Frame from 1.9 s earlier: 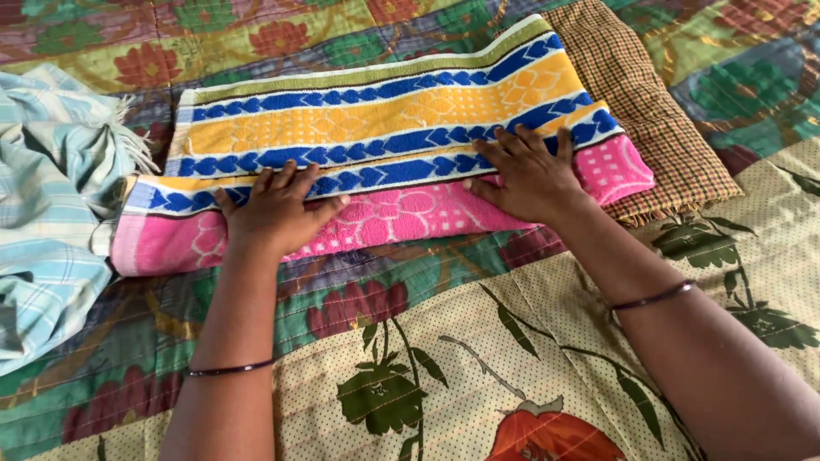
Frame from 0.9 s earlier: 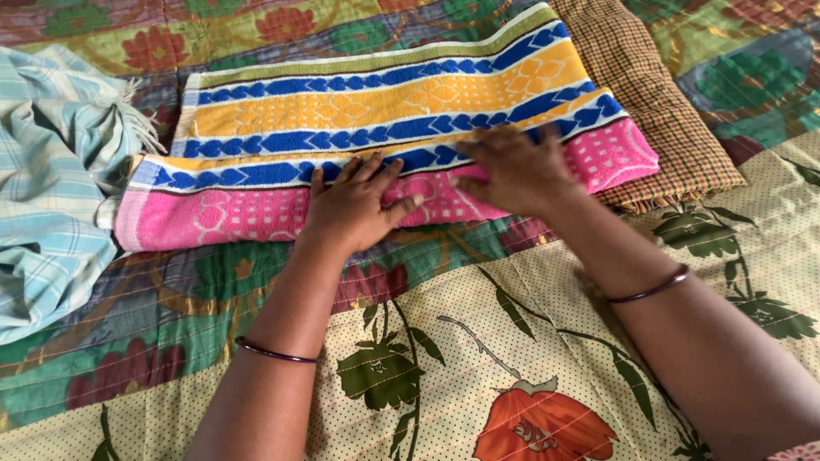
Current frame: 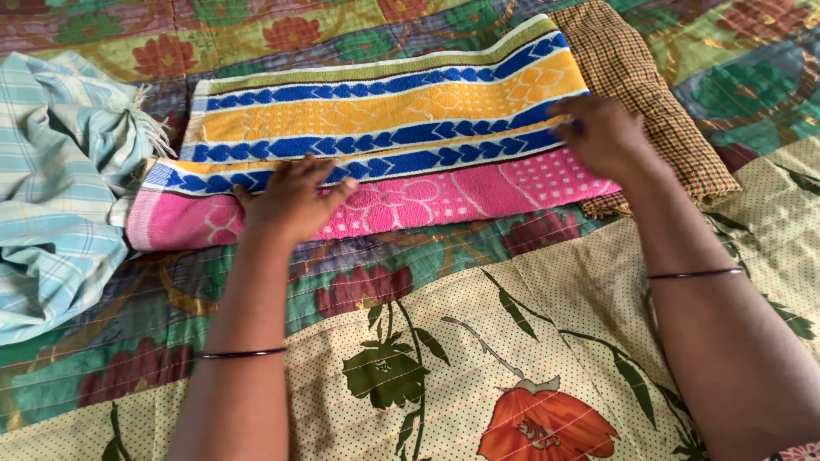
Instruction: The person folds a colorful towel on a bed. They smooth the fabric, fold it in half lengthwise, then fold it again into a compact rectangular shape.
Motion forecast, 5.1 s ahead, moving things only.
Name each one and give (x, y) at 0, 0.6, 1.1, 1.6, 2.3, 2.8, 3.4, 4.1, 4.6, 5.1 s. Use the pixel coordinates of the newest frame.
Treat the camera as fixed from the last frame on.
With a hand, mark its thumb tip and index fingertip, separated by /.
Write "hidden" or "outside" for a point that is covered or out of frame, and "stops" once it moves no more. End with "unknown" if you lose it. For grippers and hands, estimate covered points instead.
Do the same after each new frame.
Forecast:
colorful striped towel: (395, 150) (388, 145) (403, 155) (406, 155) (396, 131) (355, 32) (390, 169) (411, 164) (409, 177) (408, 188)
left hand: (344, 184)/(322, 158) (340, 225)/(336, 187) (297, 205)/(282, 174) (306, 201)/(293, 180) (248, 208)/(236, 171) (281, 168)/(253, 155) (494, 244)/(477, 245) (321, 221)/(304, 198) (328, 196)/(304, 153) (330, 202)/(306, 184)
right hand: (554, 134)/(555, 113) (578, 127)/(596, 65) (607, 94)/(634, 57) (534, 128)/(562, 90) (544, 119)/(562, 101) outside (472, 108)/(469, 86) (496, 161)/(486, 111) (421, 224)/(428, 173) (376, 163)/(388, 122)

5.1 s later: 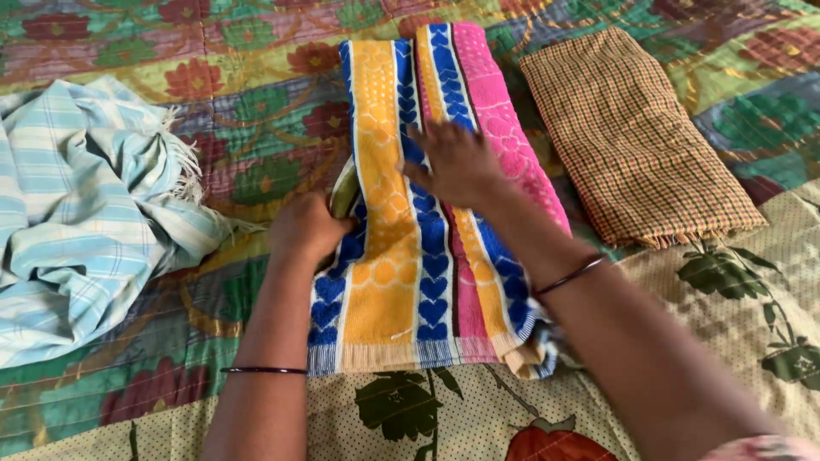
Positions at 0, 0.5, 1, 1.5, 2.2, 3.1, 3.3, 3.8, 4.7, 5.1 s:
colorful striped towel: (429, 211) (420, 216) (427, 214) (432, 220) (449, 205) (446, 192) (440, 205) (436, 204) (436, 216) (447, 199)
left hand: (353, 223)/(331, 205) (338, 209)/(320, 181) (340, 193)/(329, 170) (374, 228)/(356, 200) (412, 227)/(406, 193) (397, 252)/(392, 247) (433, 230)/(431, 223) (356, 249)/(375, 218) (390, 247)/(376, 222) (372, 236)/(369, 210)
right hand: (400, 188)/(412, 148) (411, 211)/(413, 175) (410, 214)/(410, 185) (337, 160)/(344, 157) (434, 110)/(428, 94) (322, 170)/(311, 140) (389, 112)/(387, 94) (372, 123)/(373, 89) (359, 129)/(367, 102) (312, 152)/(322, 130)

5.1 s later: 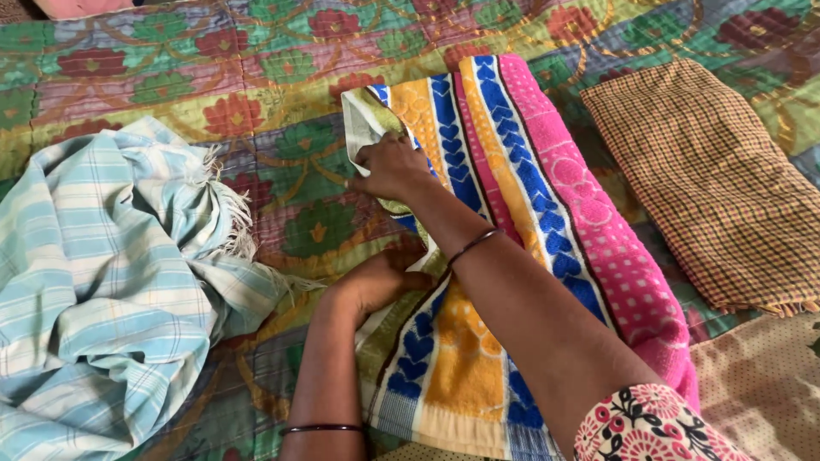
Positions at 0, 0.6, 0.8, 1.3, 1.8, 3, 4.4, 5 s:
colorful striped towel: (506, 237) (487, 248) (488, 249) (495, 235) (487, 242) (485, 254) (487, 288) (479, 289)
left hand: (430, 283)/(420, 249) (423, 292)/(413, 257) (418, 303)/(386, 289) (432, 275)/(403, 288) (397, 255)/(354, 216) (368, 260)/(371, 230) (346, 274)/(340, 234) (353, 273)/(339, 231)
right hand: (357, 186)/(365, 161) (409, 147)/(405, 145) (389, 160)/(392, 157) (365, 197)/(370, 170) (386, 166)/(384, 153) (498, 239)/(500, 185) outside/(350, 460) (539, 348)/(516, 277)

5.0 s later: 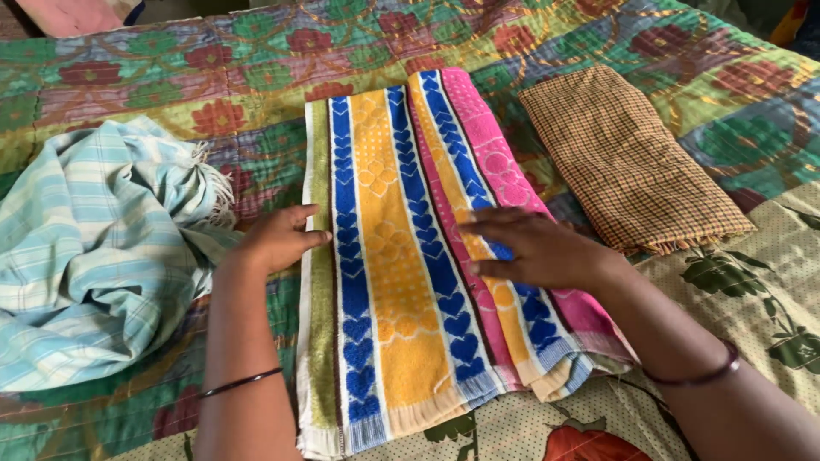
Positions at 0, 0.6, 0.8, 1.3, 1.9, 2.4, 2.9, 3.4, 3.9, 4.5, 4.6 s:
colorful striped towel: (429, 243) (432, 242) (430, 243) (436, 245) (443, 234) (433, 226) (435, 232) (430, 227) (432, 223) (444, 216) (451, 215)
left hand: (327, 235)/(316, 203) (438, 260)/(415, 220) (437, 262)/(415, 221) (440, 269)/(417, 228) (480, 181)/(456, 143) (474, 185)/(449, 152) (476, 191)/(449, 159) (382, 168)/(365, 157) (344, 195)/(312, 155) (409, 188)/(406, 181) (411, 195)/(411, 180)
right hand: (469, 278)/(457, 231) (477, 267)/(478, 221) (480, 263)/(478, 224) (483, 129)/(485, 119) (485, 140)/(488, 110) (476, 119)/(462, 94) (443, 140)/(447, 112) (429, 157)/(433, 139) (430, 160)/(432, 138) (416, 144)/(411, 129) (406, 153)/(399, 143)

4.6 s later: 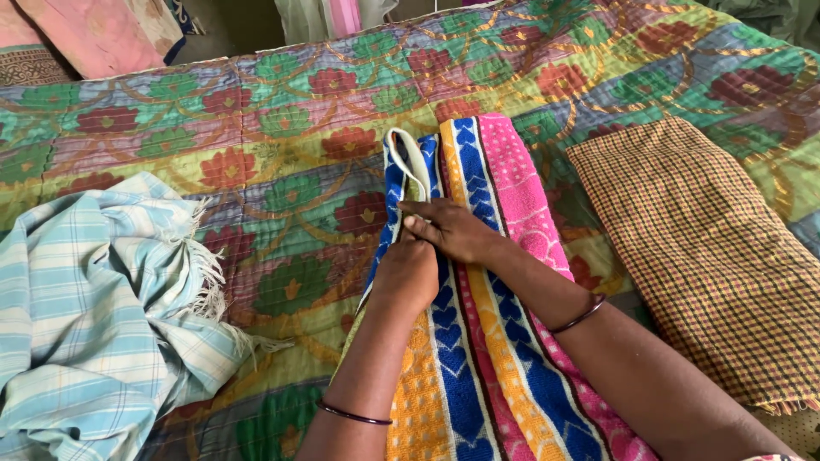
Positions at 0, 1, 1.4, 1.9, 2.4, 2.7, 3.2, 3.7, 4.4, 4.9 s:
colorful striped towel: (468, 295) (489, 291) (488, 293) (493, 299) (498, 299) stops
left hand: (418, 268)/(418, 246) (542, 411)/(512, 317) (442, 283)/(454, 240) (450, 311)/(452, 265) (432, 310)/(455, 266) (431, 311)/(459, 267) (486, 327)/(456, 330) (501, 357)/(478, 302) (460, 282)/(456, 276) (422, 319)/(463, 276)
right hand: (412, 218)/(406, 200) (448, 202)/(451, 165) (475, 192)/(481, 182) (463, 220)/(472, 184) (512, 209)/(499, 178) (507, 203)/(506, 172) (471, 197)/(469, 183) (461, 199)/(455, 179) (452, 223)/(452, 192) (449, 241)/(454, 205)

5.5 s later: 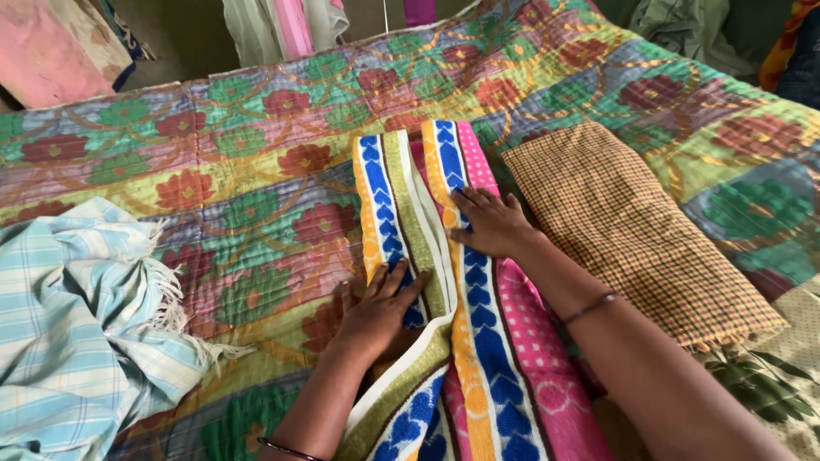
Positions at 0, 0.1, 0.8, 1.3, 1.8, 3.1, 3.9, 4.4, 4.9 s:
colorful striped towel: (459, 295) (459, 300) (458, 322) (462, 333) (472, 328) (480, 331) (474, 316) stops
left hand: (393, 308)/(428, 278) (398, 308)/(426, 277) (413, 352)/(409, 334) (448, 373)/(431, 319) (541, 428)/(539, 372) (473, 420)/(462, 304) (486, 405)/(465, 339) (544, 447)/(496, 357) (482, 387)/(475, 348)
right hand: (450, 235)/(456, 194) (457, 249)/(461, 207) (483, 428)/(467, 359) outside/(476, 426) outside/(587, 431) (518, 343)/(496, 301) (481, 406)/(471, 337) (521, 342)/(510, 291) (512, 325)/(505, 288)

